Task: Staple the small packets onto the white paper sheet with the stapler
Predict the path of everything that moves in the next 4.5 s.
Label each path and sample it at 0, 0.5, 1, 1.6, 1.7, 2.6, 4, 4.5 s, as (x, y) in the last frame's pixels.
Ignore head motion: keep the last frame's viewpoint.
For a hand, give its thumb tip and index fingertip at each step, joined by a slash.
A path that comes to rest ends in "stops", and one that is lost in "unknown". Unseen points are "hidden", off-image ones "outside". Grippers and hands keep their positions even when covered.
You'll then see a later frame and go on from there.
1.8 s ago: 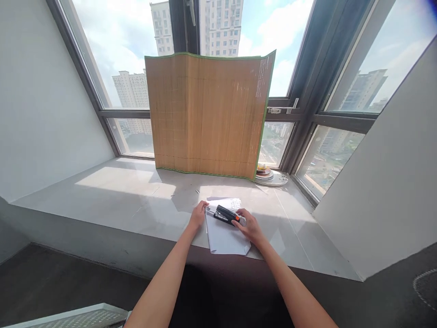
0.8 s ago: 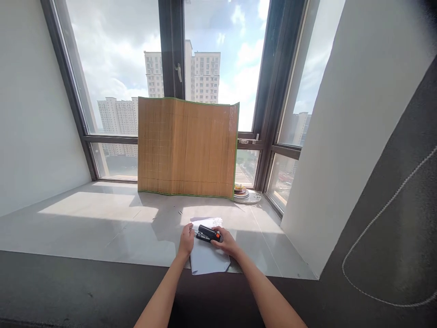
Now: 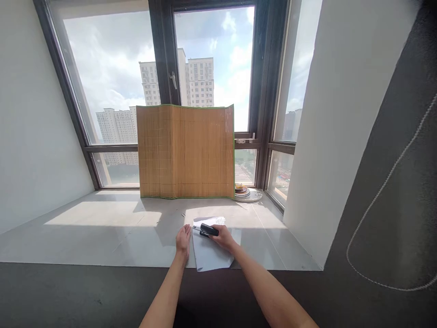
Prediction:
black stapler with orange button: (208, 231) (189, 236) (209, 230) stops
left hand: (183, 227)/(187, 226) (168, 232)/(181, 223) (168, 234)/(180, 222) (165, 230)/(181, 221) (164, 230)/(180, 222) (173, 229)/(172, 241) (186, 221)/(187, 222) (193, 222)/(195, 221)
right hand: (211, 236)/(207, 233) (192, 237)/(187, 237) (209, 236)/(209, 233) (178, 239)/(177, 238) (179, 238)/(178, 238) (237, 220)/(238, 214) (244, 222)/(255, 225) (241, 222)/(252, 225)

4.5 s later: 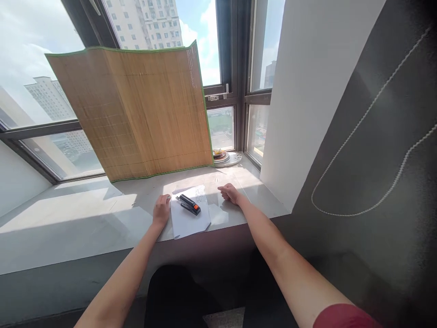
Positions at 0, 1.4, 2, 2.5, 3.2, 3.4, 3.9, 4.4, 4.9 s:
black stapler with orange button: (189, 205) (192, 204) (192, 203) (193, 202) (190, 210) (191, 209) (224, 200) (220, 202) (218, 197)
left hand: (168, 199)/(171, 197) (182, 204)/(183, 205) (181, 205)/(183, 205) (182, 206)/(184, 204) (184, 217)/(183, 204) (184, 215)/(183, 205) (189, 206)/(189, 205) (204, 199)/(207, 194) (207, 203)/(208, 195)
right hand: (216, 189)/(228, 190) (195, 204)/(192, 200) (196, 204)/(193, 200) (197, 203)/(194, 199) (192, 208)/(189, 204) (192, 207)/(190, 203) (225, 197)/(222, 193) (221, 200)/(216, 195) (215, 198)/(209, 192)

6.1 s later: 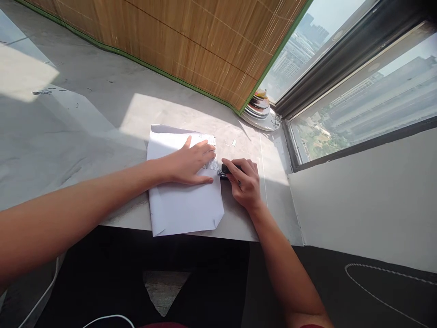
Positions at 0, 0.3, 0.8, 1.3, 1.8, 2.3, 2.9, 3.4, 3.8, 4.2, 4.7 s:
black stapler with orange button: (228, 170) (228, 170) (228, 170) (232, 167) (241, 157) (186, 153) (219, 171) (228, 182) (180, 165) (119, 144) (176, 165)
white paper sheet: (185, 183) (185, 183) (185, 183) (185, 183) (185, 183) (179, 180) (216, 190) (221, 192) (173, 178) (111, 162) (167, 180)
left hand: (214, 180)/(217, 162) (215, 180)/(218, 161) (215, 179)/(218, 161) (212, 179)/(217, 160) (209, 151)/(211, 148) (154, 106)/(160, 117) (150, 135)/(154, 135) (54, 153)/(49, 135) outside/(16, 141) outside outside/(9, 146)
right hand: (230, 172)/(221, 159) (230, 173)/(219, 160) (228, 173)/(216, 161) (240, 165)/(233, 155) (247, 162)/(249, 147) (195, 163)/(198, 146) (226, 188)/(230, 167) (229, 152)/(235, 140) (168, 132)/(181, 121) (93, 107)/(114, 87) (164, 134)/(183, 119)

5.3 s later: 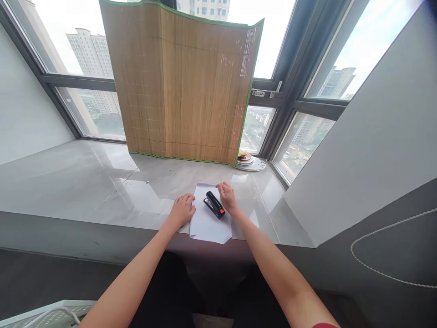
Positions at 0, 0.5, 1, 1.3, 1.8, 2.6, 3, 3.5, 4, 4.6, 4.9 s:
black stapler with orange button: (214, 205) (213, 203) (209, 201) (210, 200) (210, 201) (209, 200) (207, 199) (191, 201) (190, 199) (207, 196) (208, 201)
left hand: (192, 206)/(196, 201) (193, 207)/(197, 199) (188, 205)/(192, 198) (191, 202)/(192, 197) (180, 192)/(185, 191) (178, 191)/(183, 192) (179, 193)/(181, 193) (169, 192)/(179, 185) (178, 195)/(184, 188) (175, 196)/(182, 189) (174, 196)/(184, 191)
right hand: (218, 186)/(215, 189) (221, 209)/(218, 200) (224, 200)/(220, 198) (224, 199)/(219, 204) (224, 198)/(229, 211) (220, 199)/(219, 200) (208, 205)/(207, 195) (196, 203)/(192, 202) (192, 203)/(190, 201) (209, 201)/(207, 198) (206, 201)/(206, 197)

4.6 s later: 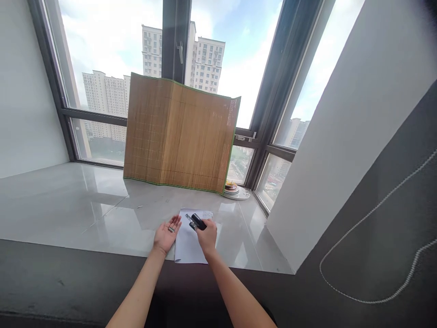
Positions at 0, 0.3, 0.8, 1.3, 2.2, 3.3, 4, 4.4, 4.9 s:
black stapler with orange button: (197, 222) (198, 227) (201, 232) stops
small strip of staples: (171, 230) (171, 230) hidden hidden (223, 208) stops
left hand: (166, 222)/(174, 215) (166, 222)/(175, 217) (166, 223)/(176, 217) (172, 225)/(174, 220) (174, 204)/(175, 200) (176, 223)/(183, 217) (184, 227)/(188, 222) (187, 231)/(189, 227) (188, 231)/(189, 229)
right hand: (199, 227)/(197, 224) (196, 227)/(196, 222) (173, 231)/(169, 229) (228, 218)/(224, 218) (225, 220)/(223, 223) unknown

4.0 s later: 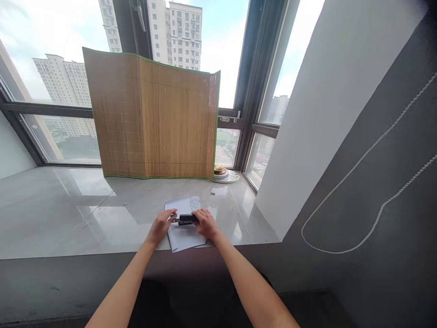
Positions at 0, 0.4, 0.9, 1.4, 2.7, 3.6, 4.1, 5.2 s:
black stapler with orange button: (188, 220) (189, 219) (189, 220) (190, 219) (192, 224) (218, 214) (213, 210) (214, 210)
left hand: (174, 217)/(177, 212) (177, 220)/(179, 217) (178, 221)/(179, 218) (178, 221)/(179, 224) (180, 226)/(178, 222) (181, 223)/(185, 220) (199, 222)/(201, 217) unknown
right hand: (194, 223)/(191, 217) (193, 223)/(191, 217) (194, 223)/(191, 217) (195, 222)/(191, 215) (195, 227)/(193, 219) (221, 217)/(216, 209) (216, 214)/(211, 203) (219, 212)/(210, 204)

